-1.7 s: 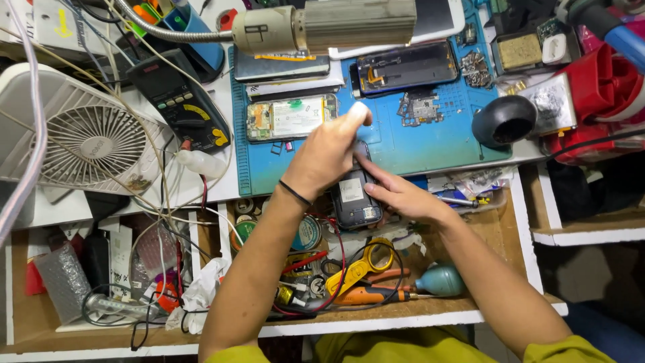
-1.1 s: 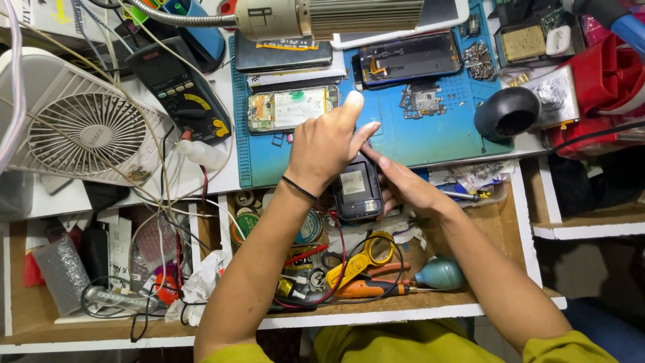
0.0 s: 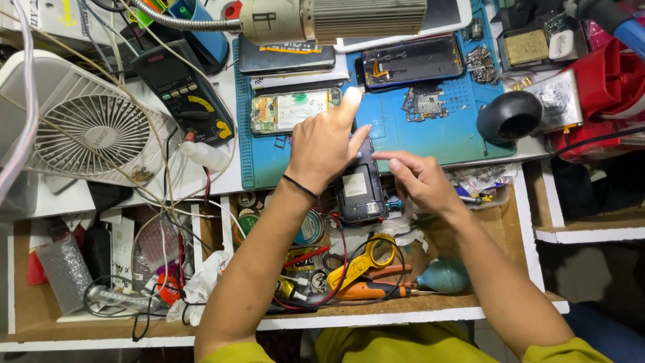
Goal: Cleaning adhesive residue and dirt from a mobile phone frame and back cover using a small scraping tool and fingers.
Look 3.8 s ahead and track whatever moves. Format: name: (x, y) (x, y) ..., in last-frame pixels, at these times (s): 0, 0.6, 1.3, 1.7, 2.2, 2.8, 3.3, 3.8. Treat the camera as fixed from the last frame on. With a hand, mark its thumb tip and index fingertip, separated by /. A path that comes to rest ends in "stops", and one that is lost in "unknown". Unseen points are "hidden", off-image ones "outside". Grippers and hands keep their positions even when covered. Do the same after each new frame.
left hand: (365, 130)/(356, 97) (374, 133)/(365, 92) (367, 135)/(369, 90) (357, 129)/(361, 88) (356, 126)/(363, 89) (363, 136)/(364, 105) (365, 130)/(374, 107) (368, 122)/(374, 103)
right hand: (393, 164)/(372, 154) (372, 168)/(362, 160) (374, 165)/(365, 158) (375, 163)/(364, 157) (374, 164)/(365, 156) (373, 165)/(369, 164) (369, 167)/(371, 170) (391, 137)/(396, 149)

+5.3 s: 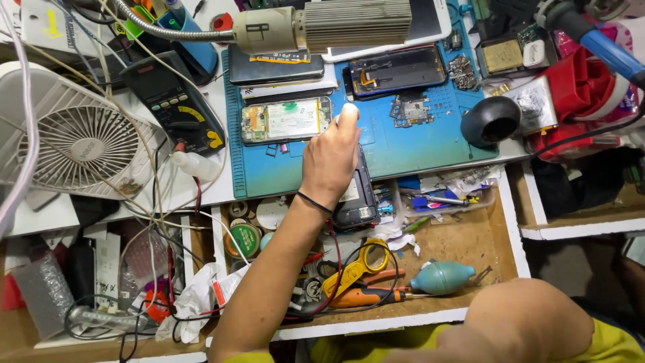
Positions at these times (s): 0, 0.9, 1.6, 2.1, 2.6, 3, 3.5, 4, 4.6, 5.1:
small dark precision screwdriver: hidden hidden hidden hidden hidden hidden hidden hidden (355, 127) (361, 143)
left hand: (356, 128)/(355, 118) (362, 137)/(367, 124) (361, 136)/(355, 125) (367, 136)/(359, 105) (363, 139)/(363, 104) (364, 136)/(362, 100) (364, 137)/(363, 98) (359, 134)/(365, 96) (347, 139)/(353, 115) (350, 140)/(352, 144)

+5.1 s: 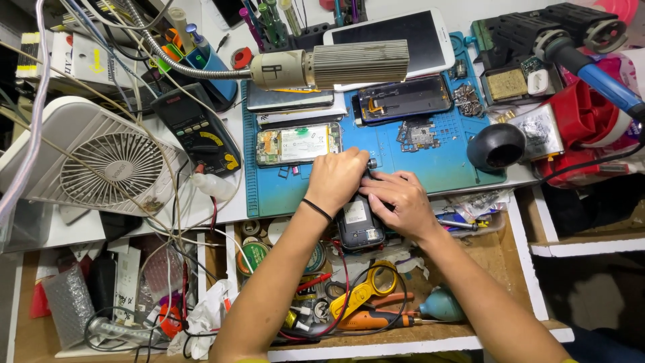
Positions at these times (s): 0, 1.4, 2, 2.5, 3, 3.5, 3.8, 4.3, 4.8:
small dark precision screwdriver: (367, 166) (380, 141) (375, 145) (377, 143) (359, 132) (308, 170) (309, 195) (309, 193) hidden
left hand: (357, 164)/(358, 167) (375, 147)/(372, 145) (372, 150)/(367, 150) (380, 154)/(369, 150) (361, 140)/(363, 133) (323, 165)/(317, 159) (321, 187)/(315, 184) (323, 187)/(317, 182) (340, 191)/(339, 186)
right hand: (368, 195)/(361, 192) (367, 196)/(365, 198) (368, 195)/(362, 192) (368, 195)/(361, 193) (369, 194)/(361, 192) (370, 193)/(358, 186) (380, 185)/(370, 159) stops

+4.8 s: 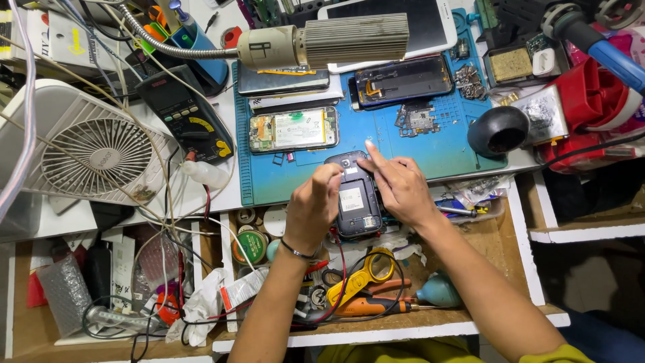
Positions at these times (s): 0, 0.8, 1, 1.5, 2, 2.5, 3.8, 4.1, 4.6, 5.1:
small dark precision screwdriver: hidden hidden hidden hidden (322, 166) (324, 170) (321, 172) (318, 173) (323, 168) (338, 164)
left hand: (337, 179)/(336, 174) (335, 178)/(337, 174) (335, 169)/(322, 167) (334, 181)/(340, 165) (339, 177)/(327, 167) (339, 180)/(327, 158) (329, 181)/(324, 153) (332, 181)/(324, 153) (327, 180)/(334, 149) (351, 170)/(354, 141)
right hand: (377, 172)/(367, 144) (377, 172)/(366, 144) (377, 172)/(366, 145) (377, 172)/(366, 145) (376, 173)/(365, 145) (376, 172)/(366, 145) (377, 172)/(366, 144) (377, 171)/(365, 144) (376, 172)/(366, 145) (359, 186)/(357, 171)

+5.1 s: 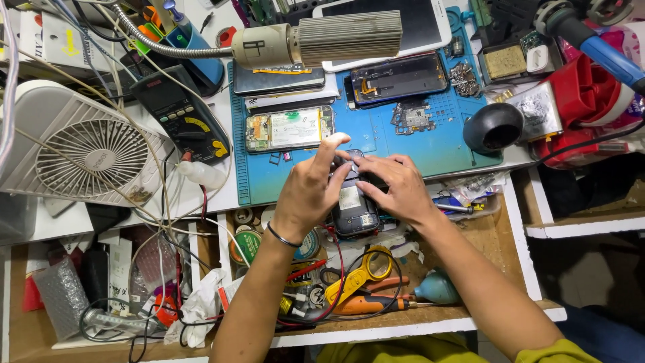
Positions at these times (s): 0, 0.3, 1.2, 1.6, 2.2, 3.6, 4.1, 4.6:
dark phone with exposed battery bay: (352, 194) (352, 194) (351, 194) (351, 194) (352, 196) (341, 184) stops
small dark precision screwdriver: (336, 161) (341, 160) (319, 211) (318, 210) (327, 214) (286, 204) (289, 207) (254, 203)
left hand: (349, 168)/(351, 139) (355, 162)/(358, 135) (334, 207)/(327, 203) (334, 208)/(327, 202) (344, 213)/(336, 209) (297, 197)/(301, 208) (305, 196)/(305, 223) (271, 203)/(269, 198)
right hand: (357, 183)/(355, 169) (362, 177)/(363, 178) (379, 148)/(378, 147) (391, 145)/(380, 130) (375, 201)/(371, 152) (373, 227)/(353, 182) (353, 221)/(343, 198) (355, 210)/(339, 199)

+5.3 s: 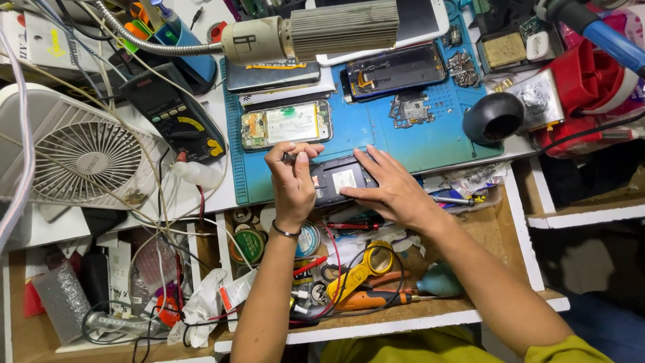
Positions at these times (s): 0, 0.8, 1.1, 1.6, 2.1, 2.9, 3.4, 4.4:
small dark precision screwdriver: (289, 158) (289, 157) (318, 154) (311, 152) (311, 152) (311, 152) (311, 146) (314, 151)
left hand: (299, 152)/(295, 145) (300, 149)/(297, 145) (319, 159)/(327, 154) (322, 155)/(317, 148) (327, 153)/(326, 142) (328, 155)/(311, 135) (327, 152)/(312, 133) (324, 153)/(315, 132)
right hand: (360, 200)/(341, 194) (359, 199)/(341, 193) (360, 199)/(341, 193) (360, 199)/(341, 194) (360, 199)/(341, 193) (360, 198)/(341, 192) (358, 196)/(337, 183) (358, 197)/(367, 137)

